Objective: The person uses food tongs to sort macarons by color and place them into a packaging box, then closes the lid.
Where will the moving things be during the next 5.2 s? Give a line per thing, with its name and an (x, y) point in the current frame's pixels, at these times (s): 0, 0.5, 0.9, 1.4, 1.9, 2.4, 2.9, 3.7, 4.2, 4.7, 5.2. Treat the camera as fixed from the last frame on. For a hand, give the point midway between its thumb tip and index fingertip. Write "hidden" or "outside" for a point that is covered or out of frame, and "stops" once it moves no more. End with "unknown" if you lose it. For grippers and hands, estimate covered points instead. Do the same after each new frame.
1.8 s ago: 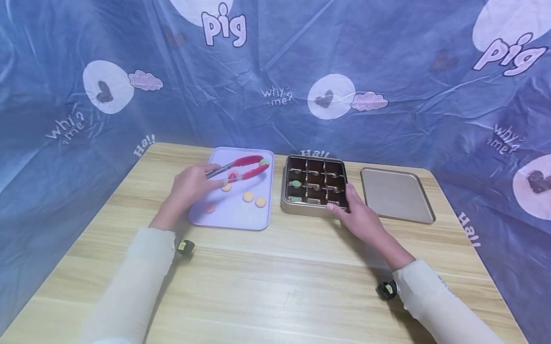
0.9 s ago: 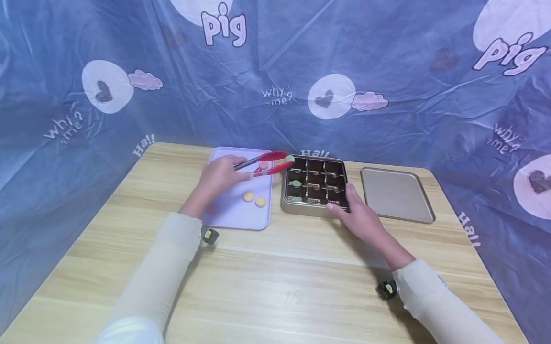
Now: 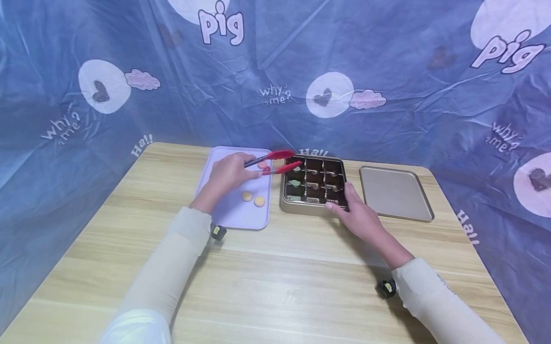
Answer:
red-tipped metal tongs: (270, 162) (259, 162) (248, 164) (241, 166) (241, 168) (241, 169) stops
left hand: (263, 168) (251, 166) (238, 168) (232, 171) (232, 172) (231, 174) stops

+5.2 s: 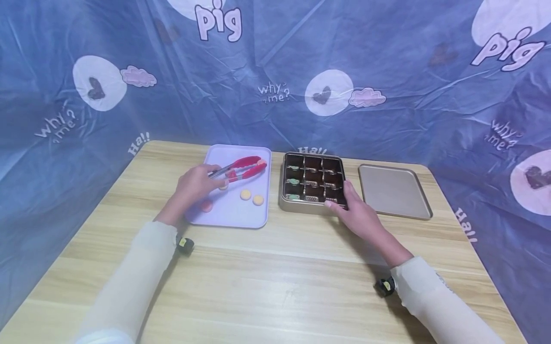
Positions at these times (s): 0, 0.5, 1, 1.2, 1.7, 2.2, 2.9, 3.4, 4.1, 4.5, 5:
red-tipped metal tongs: (237, 170) (244, 171) (257, 176) (264, 178) (278, 187) (284, 191) (281, 190) (262, 186) (229, 185) (215, 192) (198, 200)
pink macaron: (261, 162) (271, 163) (287, 169) (294, 172) (308, 182) (315, 187) (313, 199) stops
left hand: (226, 175) (232, 176) (247, 182) (253, 184) (267, 192) (273, 193) (271, 193) (252, 192) (218, 193) (205, 198) (187, 209)

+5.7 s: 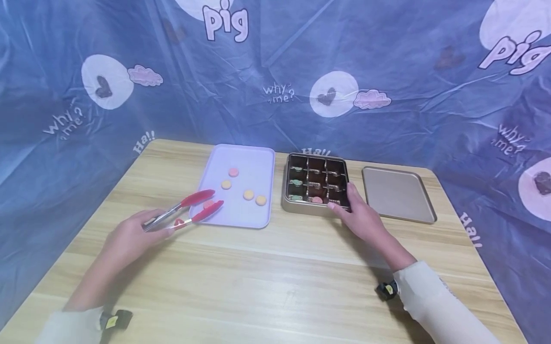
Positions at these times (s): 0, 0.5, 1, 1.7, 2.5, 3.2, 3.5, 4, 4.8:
red-tipped metal tongs: (183, 212) (177, 216) (178, 215) (181, 214) (194, 211) (195, 211) (197, 209) (206, 202) (239, 190)
pink macaron: (209, 204) (209, 204) (210, 205) (212, 205) (228, 202) (228, 200) (230, 198) (239, 191) (271, 182)
left hand: (172, 220) (166, 223) (167, 221) (170, 221) (183, 216) (183, 218) (186, 217) (195, 207) (226, 194)

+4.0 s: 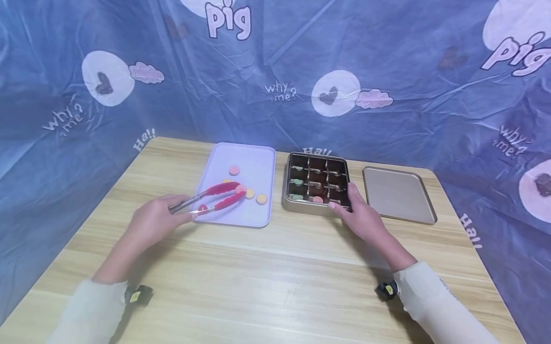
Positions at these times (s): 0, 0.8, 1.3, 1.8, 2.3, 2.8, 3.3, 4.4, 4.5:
red-tipped metal tongs: (207, 201) (240, 189) (262, 184) (281, 179) (290, 177) (287, 173) (276, 169) (211, 171) (209, 172)
pink macaron: (240, 190) (272, 181) (294, 178) (311, 174) (318, 175) (314, 180) stops
left hand: (196, 206) (226, 193) (250, 188) (271, 182) (282, 178) (280, 176) (267, 173) (201, 176) (198, 177)

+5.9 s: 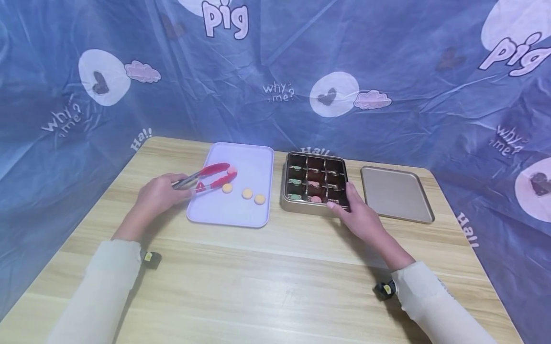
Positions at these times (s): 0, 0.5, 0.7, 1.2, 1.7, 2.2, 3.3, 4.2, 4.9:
red-tipped metal tongs: (204, 180) (205, 180) (205, 180) (205, 179) (205, 179) (211, 174) (235, 171) (240, 177) (239, 174)
pink macaron: (232, 170) (232, 170) (232, 170) (232, 169) (232, 168) (240, 164) (265, 174) (264, 172) (265, 168)
left hand: (192, 185) (192, 186) (193, 186) (193, 185) (193, 185) (200, 180) (224, 175) (230, 180) (229, 177)

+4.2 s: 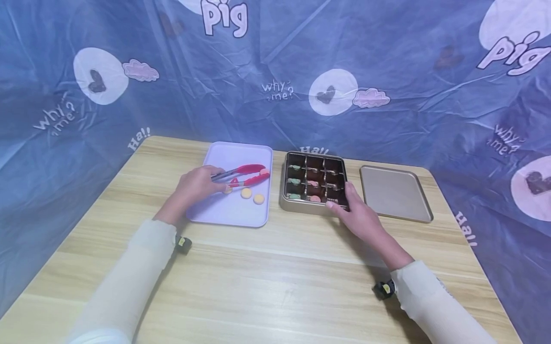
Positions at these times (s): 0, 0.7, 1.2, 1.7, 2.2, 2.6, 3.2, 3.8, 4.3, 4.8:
red-tipped metal tongs: (239, 177) (238, 173) (250, 165) (273, 162) (288, 161) (291, 161) (288, 163) (264, 168) (247, 183) (234, 196)
pink macaron: (263, 171) (264, 168) (278, 159) (301, 157) (314, 159) (316, 160) (314, 169) stops
left hand: (228, 179) (228, 177) (239, 169) (264, 165) (281, 163) (284, 164) (280, 164) (253, 173) (235, 188) (223, 200)

